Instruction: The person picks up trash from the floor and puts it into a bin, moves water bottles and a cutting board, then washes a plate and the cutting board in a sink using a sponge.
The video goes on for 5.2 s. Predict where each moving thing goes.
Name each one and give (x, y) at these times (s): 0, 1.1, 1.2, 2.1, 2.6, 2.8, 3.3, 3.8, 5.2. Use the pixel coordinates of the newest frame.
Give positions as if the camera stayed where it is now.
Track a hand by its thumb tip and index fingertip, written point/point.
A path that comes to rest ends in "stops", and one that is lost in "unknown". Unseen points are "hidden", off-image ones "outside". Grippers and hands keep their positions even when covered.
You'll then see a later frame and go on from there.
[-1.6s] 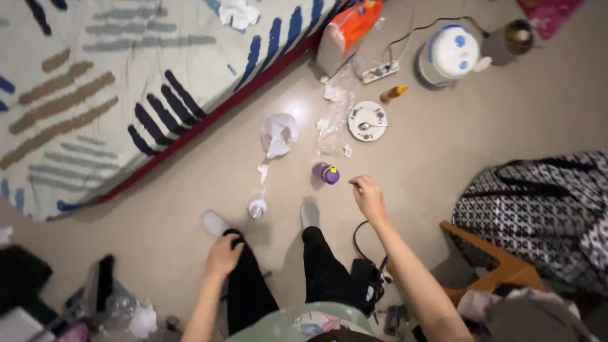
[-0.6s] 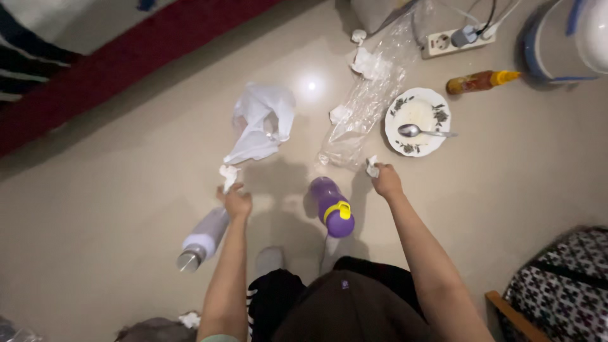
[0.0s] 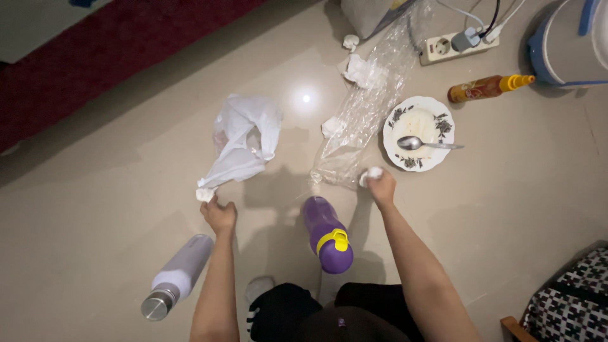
crumpled white tissue: (205, 194) (199, 246) hidden hidden hidden hidden hidden hidden hidden
crumpled white tissue: (371, 175) (442, 188) (514, 243) hidden hidden hidden hidden hidden hidden
left hand: (231, 201)/(214, 195) (301, 259)/(254, 211) outside/(372, 232) unknown
right hand: (368, 176)/(372, 169) (417, 194)/(464, 143) (470, 238)/(518, 157) unknown

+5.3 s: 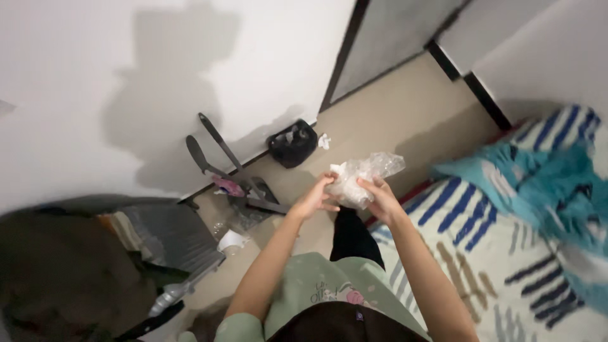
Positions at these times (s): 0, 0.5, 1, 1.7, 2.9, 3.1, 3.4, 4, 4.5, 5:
long clear plastic bag: (362, 179) (372, 138) (334, 120) hidden hidden hidden hidden hidden hidden hidden
crumpled white tissue: (325, 142) (325, 142) (325, 142) (325, 142) (328, 147) (329, 149) (329, 125) hidden hidden hidden
left hand: (330, 178)/(338, 177) (351, 143)/(359, 142) (293, 153)/(293, 160) (284, 152)/(276, 142) (286, 152)/(273, 146) (285, 151)/(273, 148) (284, 152)/(274, 150) (287, 160)/(275, 156) (306, 209)/(296, 210) (308, 276)/(300, 277)
right hand: (360, 181)/(360, 173) (371, 129)/(366, 129) (333, 121)/(336, 109) (300, 150)/(291, 143) (331, 153)/(325, 147) (334, 151)/(329, 146) (335, 127)/(334, 125) (296, 136)/(289, 136) (316, 154)/(310, 155) (303, 184)/(296, 188)

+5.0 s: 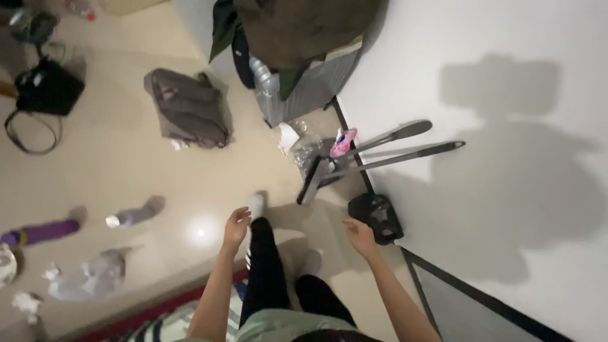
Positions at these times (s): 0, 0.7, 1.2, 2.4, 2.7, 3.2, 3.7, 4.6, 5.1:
white face mask: (287, 138) (287, 138) (289, 140) (317, 170) (324, 217) (348, 251) (337, 243) (325, 258) (325, 222)
crinkled clear plastic bag: (307, 155) (307, 155) (307, 155) (309, 160) (327, 193) (358, 217) (325, 196) (310, 196) (314, 224)
pink wipes packet: (343, 143) (343, 143) (343, 143) (343, 143) (345, 144) (340, 140) (340, 138) (347, 112) (333, 150)
left hand: (249, 216)/(248, 206) (265, 146)/(261, 144) (279, 141)/(284, 142) (310, 145)/(312, 147) (330, 158)/(336, 154) (336, 156)/(338, 155) (317, 134)/(323, 148) (306, 159)/(336, 140) (300, 200)/(331, 177)
right hand: (349, 229)/(345, 219) (301, 182)/(304, 175) (300, 173)/(303, 168) (323, 172)/(325, 171) (333, 213)/(335, 213) (361, 246)/(360, 245) (353, 234)/(349, 230) (359, 261)/(360, 256) (336, 240)/(339, 219)

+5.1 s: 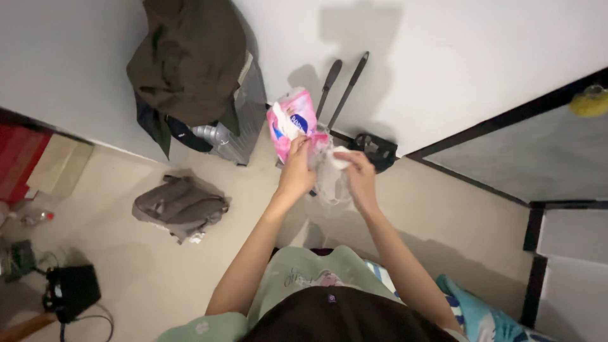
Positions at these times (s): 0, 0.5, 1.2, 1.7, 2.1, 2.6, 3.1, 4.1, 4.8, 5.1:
white face mask: (333, 169) (333, 190) (336, 210) (314, 190) (283, 185) (298, 193) hidden hidden hidden hidden
crinkled clear plastic bag: (328, 176) (331, 186) (332, 210) (316, 201) (281, 193) (311, 206) (263, 234) (256, 198) (274, 190) (270, 198)
pink wipes packet: (295, 122) (313, 137) (339, 148) (339, 181) (307, 202) (314, 189) (259, 229) (253, 188) (268, 174) (266, 188)
small clear plastic wrapper: (282, 179) (282, 179) (282, 179) (282, 179) (282, 179) (282, 179) (282, 179) (282, 179) (286, 197) (284, 209)
left hand: (306, 170)/(309, 140) (314, 188)/(319, 158) (321, 204)/(337, 180) (303, 190)/(310, 169) (316, 211)/(321, 177) (321, 227)/(332, 199) (257, 242)/(247, 229) (255, 205)/(243, 198) (267, 204)/(260, 177) (273, 213)/(265, 185)
right hand: (348, 172)/(338, 159) (326, 184)/(315, 173) (334, 149)/(333, 139) (354, 180)/(351, 180) (324, 212)/(311, 191) (320, 213)/(312, 204) (330, 207)/(319, 203) (294, 192)/(295, 186) (287, 200)/(288, 182) (284, 218)/(281, 193)

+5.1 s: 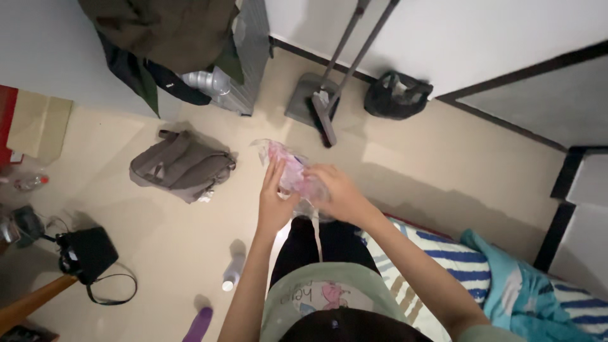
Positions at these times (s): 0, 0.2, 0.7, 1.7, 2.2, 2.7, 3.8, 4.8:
crinkled clear plastic bag: (291, 173) (296, 175) (283, 182) (427, 162) (507, 148) (472, 130) (412, 74) hidden
pink wipes packet: (288, 167) (296, 170) (285, 179) (436, 149) (515, 145) (478, 127) (413, 72) hidden
left hand: (295, 192)/(284, 158) (297, 196)/(292, 162) (314, 210)/(328, 170) (426, 161)/(442, 144) (504, 141)/(505, 118) (471, 130)/(461, 142) (392, 99)/(387, 89) (397, 88)/(396, 83)
right hand: (312, 203)/(307, 172) (323, 186)/(322, 173) (319, 193)/(312, 179) (437, 158)/(437, 150) (521, 148)/(516, 146) (487, 140)/(486, 113) (422, 82)/(413, 71) (394, 102)/(389, 98)

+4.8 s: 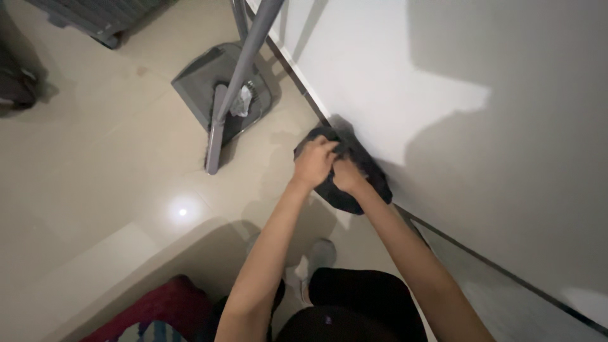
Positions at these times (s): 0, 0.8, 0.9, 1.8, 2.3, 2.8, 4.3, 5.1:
left hand: (334, 155)/(338, 145) (334, 149)/(327, 120) (332, 160)/(319, 126) outside outside outside outside outside
right hand: (335, 168)/(332, 157) (373, 195)/(362, 185) (379, 201)/(369, 191) outside outside outside outside unknown

